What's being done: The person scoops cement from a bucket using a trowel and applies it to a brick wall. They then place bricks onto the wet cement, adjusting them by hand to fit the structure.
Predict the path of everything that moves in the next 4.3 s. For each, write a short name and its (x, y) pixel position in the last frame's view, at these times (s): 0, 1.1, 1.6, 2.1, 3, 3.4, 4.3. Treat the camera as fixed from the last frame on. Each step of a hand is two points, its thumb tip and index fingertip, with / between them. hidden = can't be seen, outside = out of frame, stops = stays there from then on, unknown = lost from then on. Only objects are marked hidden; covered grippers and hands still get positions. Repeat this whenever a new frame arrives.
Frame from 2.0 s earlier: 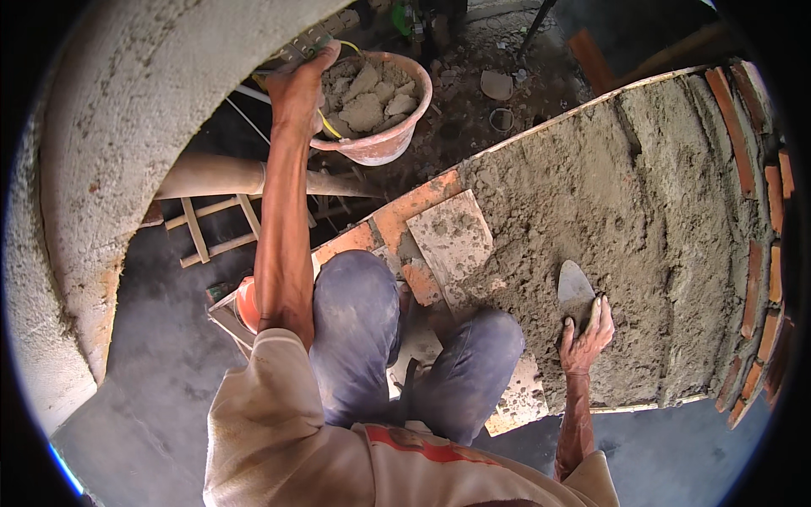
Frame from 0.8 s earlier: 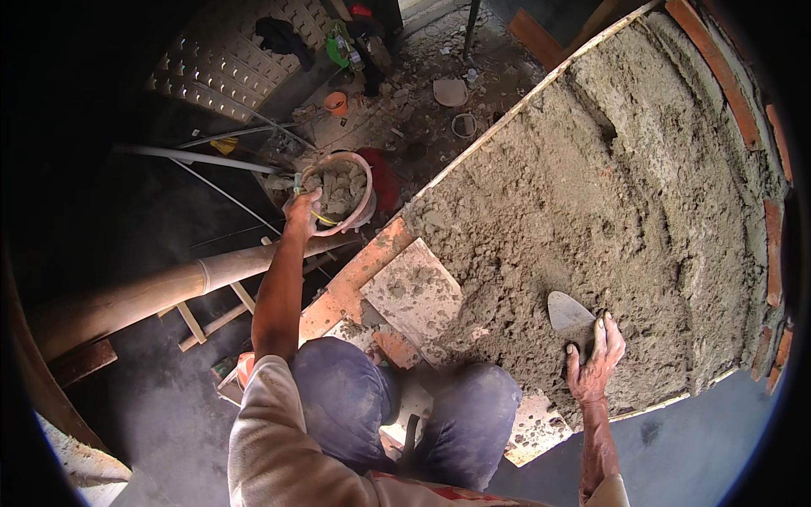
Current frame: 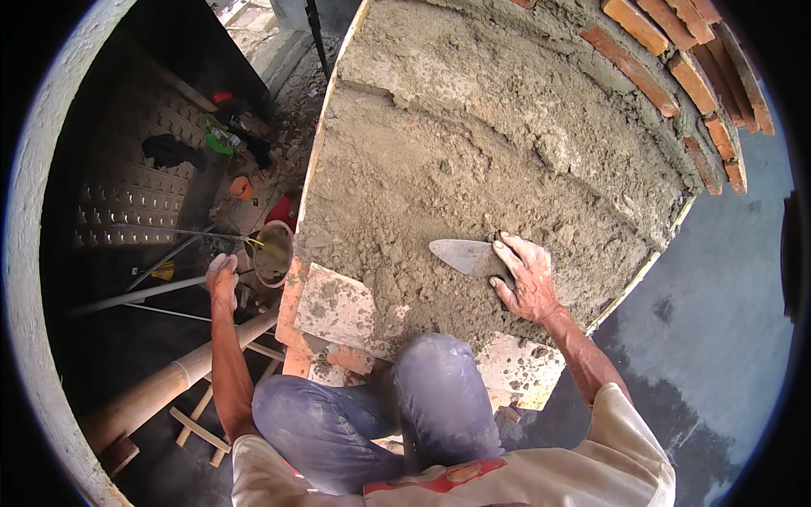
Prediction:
left hand: (233, 256)/(224, 253) (344, 450)/(288, 423) outside/(356, 484) outside unknown
right hand: (498, 281)/(498, 243) (506, 287)/(514, 261) (504, 478)/(507, 445) outside (581, 485)/(578, 464) (598, 488)/(591, 482) (605, 490)/(605, 466)

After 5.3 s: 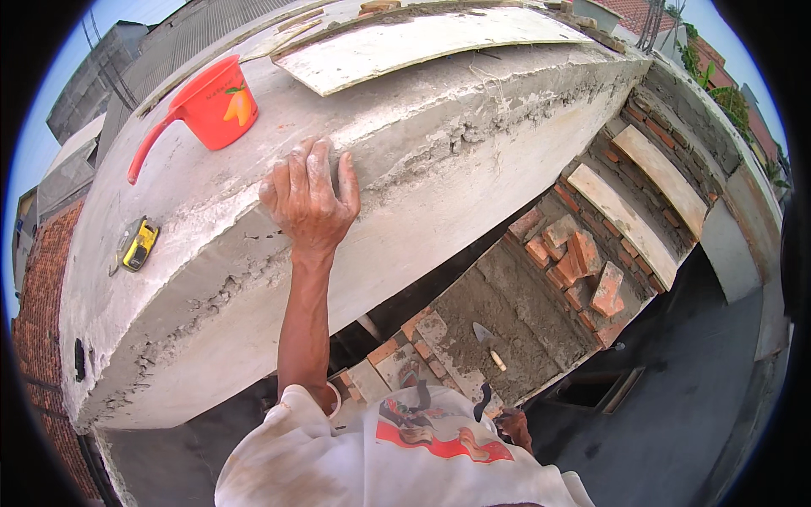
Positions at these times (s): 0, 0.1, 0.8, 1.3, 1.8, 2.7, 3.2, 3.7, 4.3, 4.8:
white formwork board with mortar-stained edge: (424, 42) (424, 42) (424, 42) (425, 47) (414, 11) (580, 322) (536, 387) (502, 396) (496, 394) (495, 389)
left hand: (339, 159)/(323, 143) (341, 160)/(324, 144) (343, 161)/(330, 144) (346, 164)/(331, 146) (341, 166)/(326, 148) (344, 165)/(330, 151) (468, 382)/(471, 378) (456, 381)/(461, 375) (458, 379)/(461, 371) (465, 364)/(465, 358)
right hand: (496, 416)/(499, 415) (502, 402)/(505, 402) (540, 169)/(539, 176) (529, 24)/(517, 28) outside (701, 384)/(706, 368) (556, 436)/(555, 431) (495, 416)/(497, 415) (468, 439)/(476, 435) (494, 437)/(504, 436)

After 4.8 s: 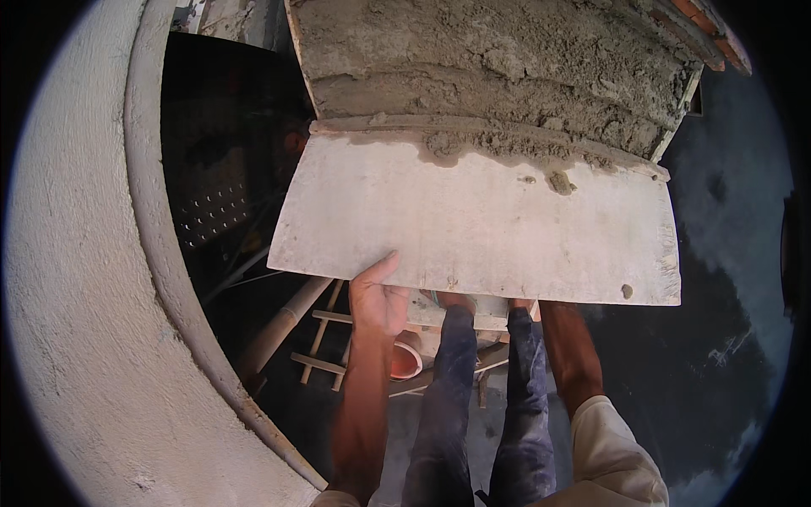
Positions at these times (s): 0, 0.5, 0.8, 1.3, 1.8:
pointed steel trowel with wooden handle: hidden hidden hidden (641, 317) (680, 205)
white formwork board with mortar-stained edge: (482, 212) (491, 211) (493, 220) (486, 210) (495, 202)
left hand: (393, 256)/(385, 227) (381, 232)/(370, 204) (393, 251)/(386, 232) (400, 235)/(401, 235) (408, 233)/(400, 231)
right hand: (534, 248)/(544, 234) (540, 240)/(551, 227) (534, 302)/(543, 291) (607, 338)/(614, 338) (643, 196)/(644, 201)

